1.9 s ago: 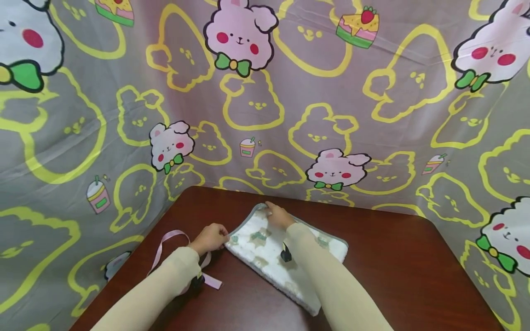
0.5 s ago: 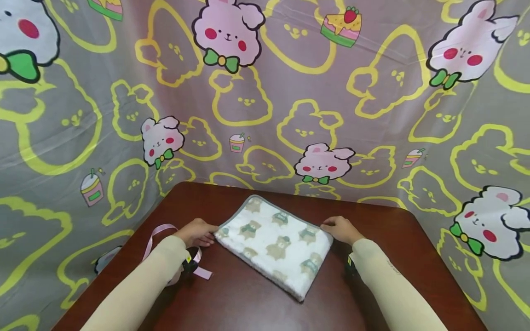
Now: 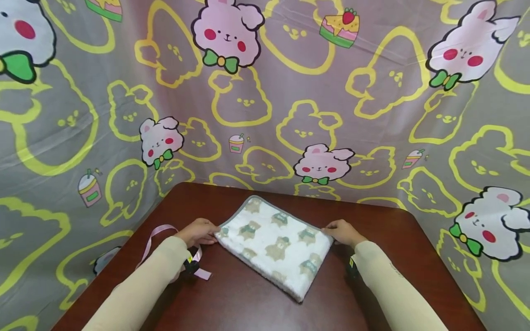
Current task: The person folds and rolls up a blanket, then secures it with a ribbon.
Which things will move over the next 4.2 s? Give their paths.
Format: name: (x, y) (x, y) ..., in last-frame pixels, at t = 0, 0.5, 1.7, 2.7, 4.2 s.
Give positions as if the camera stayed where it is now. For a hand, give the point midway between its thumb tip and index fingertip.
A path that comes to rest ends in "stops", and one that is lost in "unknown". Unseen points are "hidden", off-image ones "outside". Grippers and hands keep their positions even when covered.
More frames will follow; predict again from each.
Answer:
left hand: (218, 232) (220, 231) (225, 229) (233, 218) (247, 212)
right hand: (323, 232) (326, 238) (324, 244) (328, 260) (326, 282)

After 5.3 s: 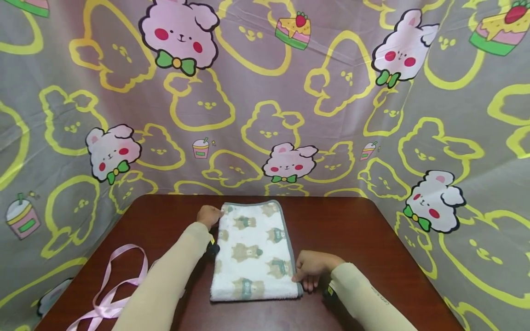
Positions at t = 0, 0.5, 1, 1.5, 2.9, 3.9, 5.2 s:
left hand: (221, 215) (218, 223) (239, 257) (241, 294) (217, 287) (220, 262) (219, 266)
right hand: (297, 284) (297, 282) (276, 272) (267, 289) (285, 280) (287, 260) (285, 261)

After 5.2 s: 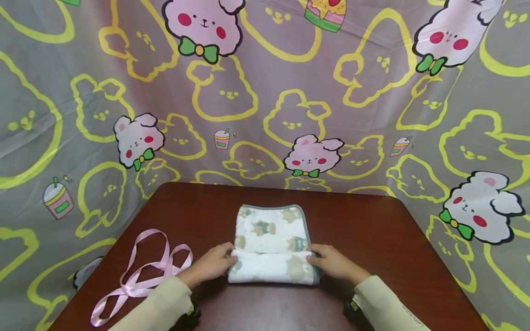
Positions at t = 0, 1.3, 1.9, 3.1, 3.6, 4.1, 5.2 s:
left hand: (237, 259) (235, 255) (265, 268) (254, 272) (242, 270) (239, 270) (240, 260)
right hand: (304, 259) (304, 255) (285, 260) (298, 272) (303, 269) (303, 266) (308, 262)

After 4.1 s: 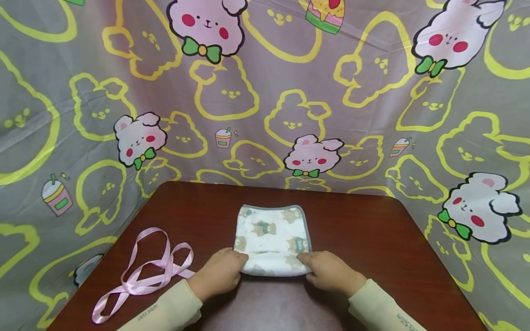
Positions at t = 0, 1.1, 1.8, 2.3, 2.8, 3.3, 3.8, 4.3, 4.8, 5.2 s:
white bear-print blanket with grey trim: (272, 242) (274, 245) (275, 246) (275, 249) stops
left hand: (239, 268) (241, 258) (239, 251) (237, 249) (238, 255) (238, 252) (248, 258) (266, 265) (261, 266) (260, 267)
right hand: (303, 265) (308, 261) (312, 252) (313, 250) (310, 253) (309, 254) (305, 255) (285, 262) (285, 269) (292, 268)

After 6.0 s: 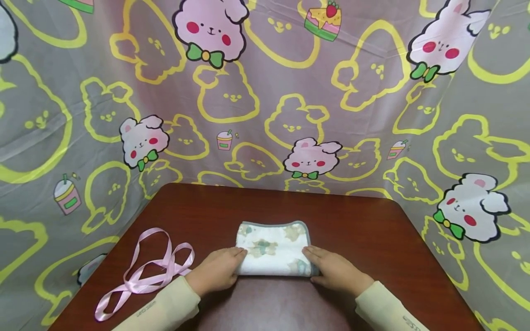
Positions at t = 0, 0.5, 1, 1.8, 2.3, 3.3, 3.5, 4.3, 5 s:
white bear-print blanket with grey trim: (274, 250) (276, 250) (277, 253) (279, 253) (278, 254) (278, 260) stops
left hand: (241, 263) (241, 263) (242, 259) (243, 253) (243, 250) (244, 251) (243, 250) (273, 251) (270, 264)
right hand: (308, 266) (311, 263) (312, 264) (313, 255) (313, 249) (312, 243) (310, 241) (286, 245) (288, 263)

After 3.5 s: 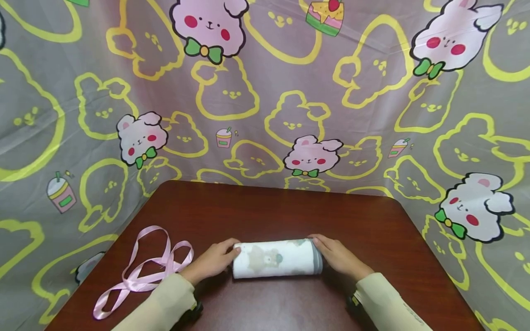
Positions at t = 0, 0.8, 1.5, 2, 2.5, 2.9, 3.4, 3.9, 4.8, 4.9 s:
left hand: (242, 249) (272, 250) (270, 263) (259, 266) (253, 264) (252, 264) (252, 245) (246, 248) (243, 257) (243, 259)
right hand: (310, 240) (285, 245) (287, 263) (290, 261) (294, 262) (296, 264) (300, 246) (314, 258) (308, 241) (307, 240)

